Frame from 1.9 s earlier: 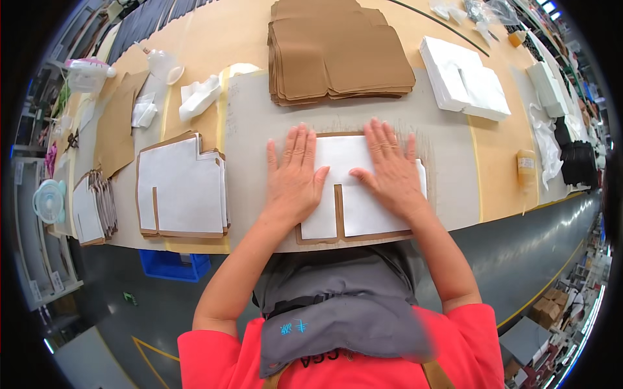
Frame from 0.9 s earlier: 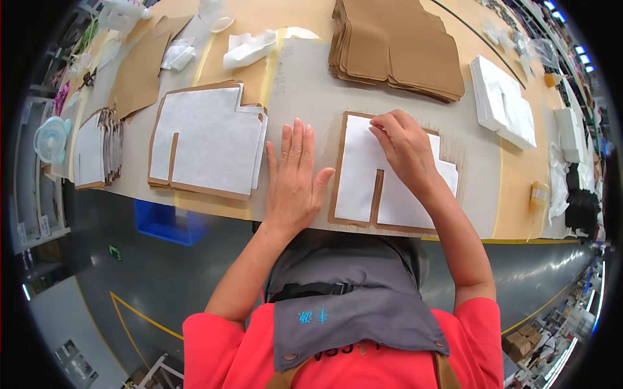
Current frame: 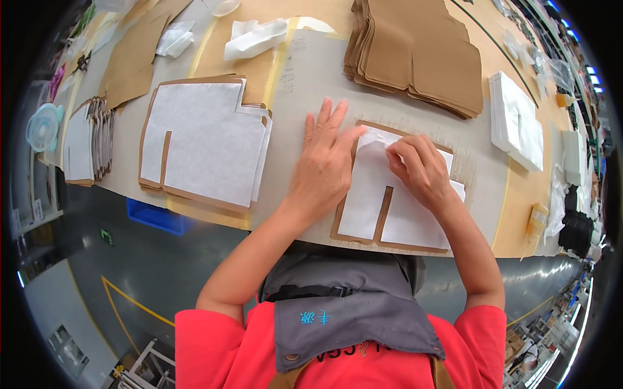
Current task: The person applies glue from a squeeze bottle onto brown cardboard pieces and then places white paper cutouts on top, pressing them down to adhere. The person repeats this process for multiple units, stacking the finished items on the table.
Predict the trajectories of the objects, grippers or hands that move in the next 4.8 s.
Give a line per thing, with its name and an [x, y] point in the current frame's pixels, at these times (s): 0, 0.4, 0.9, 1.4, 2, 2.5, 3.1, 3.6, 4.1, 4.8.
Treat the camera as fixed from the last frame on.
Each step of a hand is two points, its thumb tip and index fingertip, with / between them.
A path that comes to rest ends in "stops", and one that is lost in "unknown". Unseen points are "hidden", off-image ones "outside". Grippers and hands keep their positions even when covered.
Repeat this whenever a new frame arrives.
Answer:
white paper cutout: [401, 193] [405, 188] [403, 202] [455, 310] [500, 208] stops
left hand: [345, 149]/[361, 132] [347, 149]/[368, 150] [341, 141]/[364, 141] [339, 136]/[367, 136] [340, 219]/[366, 218] [335, 237]/[356, 233] [322, 239]/[347, 229] [333, 236]/[360, 227] [334, 238]/[360, 232] [348, 230]/[380, 218]
right hand: [393, 154]/[395, 147] [395, 158]/[394, 136] [414, 213]/[416, 210] [465, 351]/[472, 345] [520, 187]/[517, 182] [514, 177]/[511, 172] [393, 263]/[399, 234] [362, 263]/[364, 236] [380, 260]/[387, 236] [403, 247]/[417, 213]

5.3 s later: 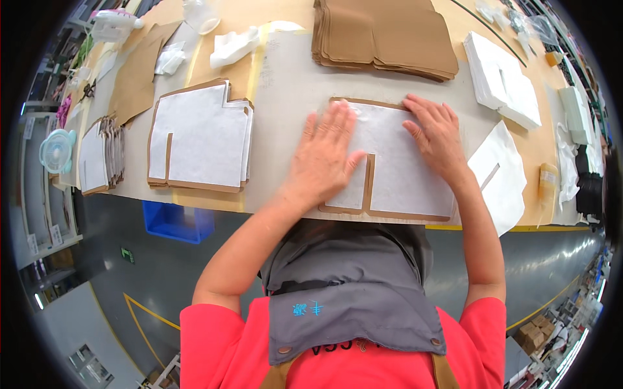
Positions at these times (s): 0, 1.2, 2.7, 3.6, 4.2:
brown cardboard piece with white lining: [391, 161] [397, 161] [192, 130] stops
brown cardboard piece: hidden [396, 39] [378, 22] [395, 13] [393, 85]
left hand: [361, 153]/[350, 111] [374, 216]/[388, 179] outside outside [348, 64]/[360, 58]
right hand: [407, 125]/[409, 103] [431, 148]/[446, 152] [371, 63]/[365, 59] [393, 47]/[396, 43] [478, 91]/[465, 82]

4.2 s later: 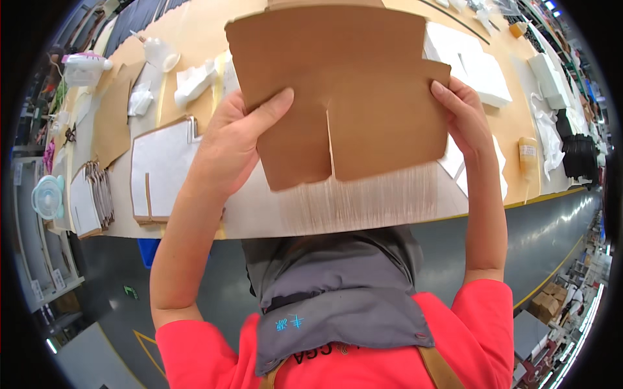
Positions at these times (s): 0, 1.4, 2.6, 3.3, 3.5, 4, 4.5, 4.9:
brown cardboard piece: [343, 95] [359, 167] stops
amber glue squeeze bottle: [528, 155] [555, 162] [361, 134] [395, 149] [414, 151] [451, 146] [463, 155] [472, 173]
left hand: [286, 89]/[301, 78] [382, 196]/[387, 155] [317, 192]/[309, 167] [317, 191]/[311, 166] [314, 191]/[310, 168] [309, 190]/[306, 169] [307, 188]/[305, 167] [305, 187]/[305, 166]
right hand: [434, 82]/[421, 75] [562, 161]/[554, 149] [344, 182]/[385, 107] [375, 197]/[418, 128] [392, 192]/[439, 133] [432, 170]/[481, 133] [457, 171]/[484, 139] [461, 191]/[499, 157]

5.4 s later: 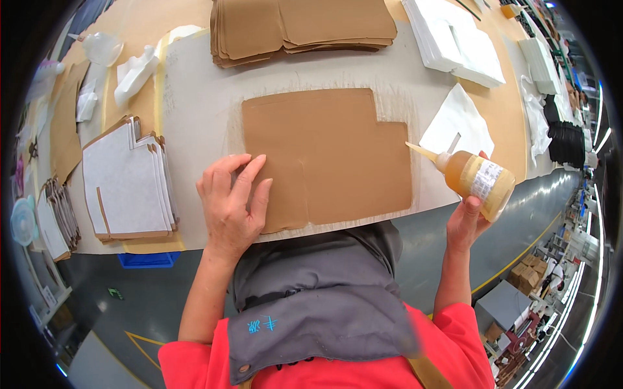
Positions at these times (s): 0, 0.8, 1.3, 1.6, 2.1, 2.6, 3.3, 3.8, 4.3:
amber glue squeeze bottle: [478, 181] [473, 235] [457, 231] [438, 231] [417, 222] [393, 197] [407, 184] [414, 213] [435, 243]
left hand: [262, 182]/[260, 159] [263, 177]/[260, 156] [263, 179]/[262, 155] [265, 178]/[262, 156] [267, 177]/[266, 156] [255, 179]/[264, 160] [254, 179]/[264, 160] [253, 176]/[264, 159] [243, 188]/[258, 169]
right hand: [473, 198]/[498, 165] [472, 252]/[493, 217] [469, 247]/[465, 216] [452, 248]/[447, 212] [441, 239]/[422, 198] [364, 245]/[427, 152] [390, 220]/[434, 143] [403, 251]/[431, 169] [424, 278]/[462, 203]

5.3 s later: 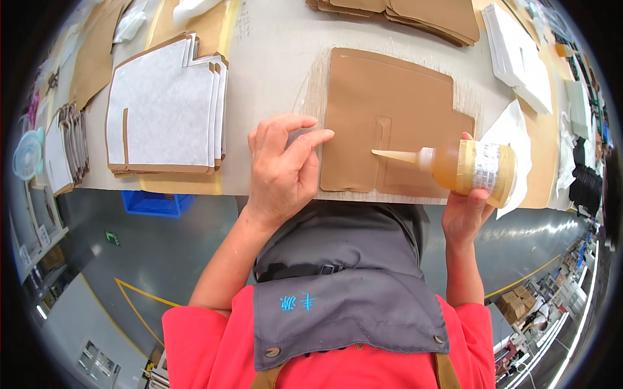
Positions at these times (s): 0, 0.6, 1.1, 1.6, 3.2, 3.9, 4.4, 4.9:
white paper cutout: [510, 141] [510, 141] [510, 141] [510, 141] [510, 141] [510, 141] [515, 160] [534, 192]
amber glue squeeze bottle: [472, 169] [460, 196] [459, 162] [453, 64] [519, 176] [552, 162] stops
right hand: [484, 194]/[493, 141] [463, 228]/[475, 164] [487, 182]/[460, 134] [468, 67]/[451, 48] [545, 198]/[527, 156] [524, 120]/[528, 111] [528, 128]/[528, 128] [558, 182]/[562, 170]

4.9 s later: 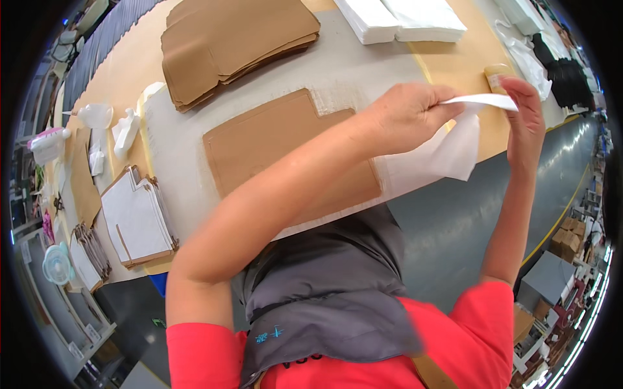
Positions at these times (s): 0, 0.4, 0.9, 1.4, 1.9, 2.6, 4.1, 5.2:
white paper cutout: [450, 139] [460, 107] [293, 186] [287, 162] [287, 159] [287, 161] [277, 161] [278, 163]
left hand: [459, 113]/[458, 111] [422, 56]/[438, 75] [232, 194]/[245, 174] [232, 171]/[244, 154] [233, 166]/[245, 154] [237, 169]/[249, 156] [246, 189]/[229, 155] [246, 197]/[225, 159]
right hand: [505, 100]/[506, 83] [467, 133]/[435, 110] [369, 172]/[364, 161] [359, 143]/[360, 133] [359, 143]/[360, 133] stops

